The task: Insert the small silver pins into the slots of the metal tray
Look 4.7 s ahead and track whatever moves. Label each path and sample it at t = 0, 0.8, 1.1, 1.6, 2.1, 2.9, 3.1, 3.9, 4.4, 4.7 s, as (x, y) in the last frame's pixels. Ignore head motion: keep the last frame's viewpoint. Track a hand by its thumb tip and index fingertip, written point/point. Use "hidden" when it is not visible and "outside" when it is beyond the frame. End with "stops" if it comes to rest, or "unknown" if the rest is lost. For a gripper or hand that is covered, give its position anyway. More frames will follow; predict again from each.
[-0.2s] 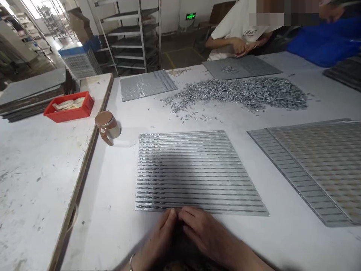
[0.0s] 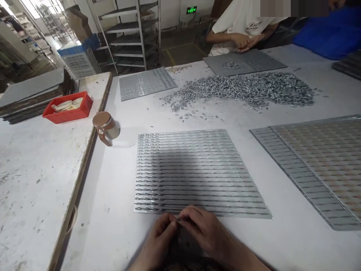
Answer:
handful of small silver pins: hidden hidden hidden hidden hidden (150, 146) (152, 145) (154, 144) (153, 145) (158, 148)
left hand: (177, 222)/(178, 233) (137, 168)/(139, 171) (123, 163)/(125, 166) (127, 172)/(131, 172) (129, 165)/(132, 168) (154, 134)/(152, 136) (157, 136)/(157, 136) (156, 135)/(156, 137) (157, 135)/(156, 138) (159, 134)/(165, 139)
right hand: (182, 221)/(180, 226) (202, 163)/(202, 168) (203, 158)/(202, 162) (207, 163)/(206, 167) (203, 158)/(201, 162) (168, 143)/(166, 143) (166, 141)/(167, 141) (169, 140)/(170, 144) (170, 142)/(169, 142) (164, 145)/(161, 147)

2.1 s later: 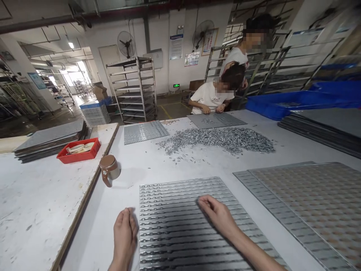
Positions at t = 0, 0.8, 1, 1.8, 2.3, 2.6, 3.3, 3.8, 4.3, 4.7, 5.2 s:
handful of small silver pins: hidden (150, 186) (151, 185) (153, 185) (153, 185) (157, 189) (154, 186) (159, 190) (151, 188) (153, 188) (158, 191)
left hand: (129, 206)/(132, 210) (153, 174)/(152, 177) (156, 177)/(156, 177) (155, 176)/(156, 178) (156, 176)/(156, 178) (157, 175)/(163, 180) (155, 176)/(154, 178) (162, 181)/(162, 181) (155, 176)/(154, 180) (157, 178)/(157, 179) (166, 185)/(164, 186)
right hand: (198, 201)/(198, 206) (167, 184)/(165, 185) (165, 182)/(165, 182) (167, 181)/(168, 186) (168, 183)/(167, 183) (162, 186)/(160, 187) (169, 189)/(168, 192) (164, 183)/(163, 186) (170, 190)/(170, 195) (171, 191)/(170, 195) (165, 185)/(167, 188)

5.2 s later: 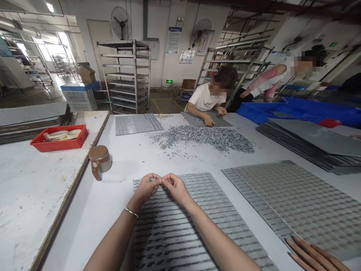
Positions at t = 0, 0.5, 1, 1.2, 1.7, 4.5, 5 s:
handful of small silver pins: (154, 186) (147, 181) (149, 181) (149, 182) (154, 185) hidden hidden
left hand: (163, 179)/(160, 180) (153, 170)/(151, 174) (153, 171)/(152, 174) (153, 170)/(153, 174) (155, 168)/(161, 178) unknown
right hand: (161, 179)/(163, 182) (165, 190)/(164, 192) (164, 185)/(164, 190) (164, 185)/(164, 190) (159, 182)/(155, 185) (160, 179)/(161, 178) (164, 182)/(162, 178)

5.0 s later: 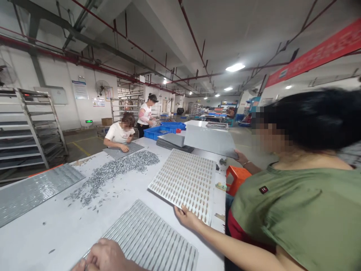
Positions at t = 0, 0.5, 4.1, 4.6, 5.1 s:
right hand: outside/(87, 266) outside (175, 182)/(172, 180) unknown

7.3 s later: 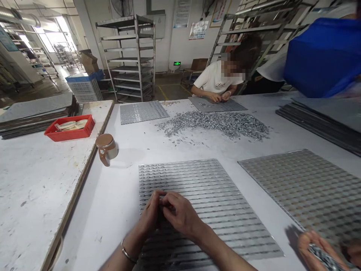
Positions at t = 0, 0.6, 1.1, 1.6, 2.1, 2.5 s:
handful of small silver pins: (160, 202) (146, 200) (153, 202) (152, 202) (163, 204) hidden
left hand: (161, 192)/(168, 201) (151, 187)/(151, 185) (154, 186)/(159, 192) (151, 185)/(160, 190) (160, 193)/(166, 192) (168, 201)/(178, 203)
right hand: (166, 206)/(164, 209) (172, 189)/(171, 192) (172, 186)/(171, 187) (168, 181)/(169, 183) (167, 207)/(161, 209) (176, 217)/(172, 220)

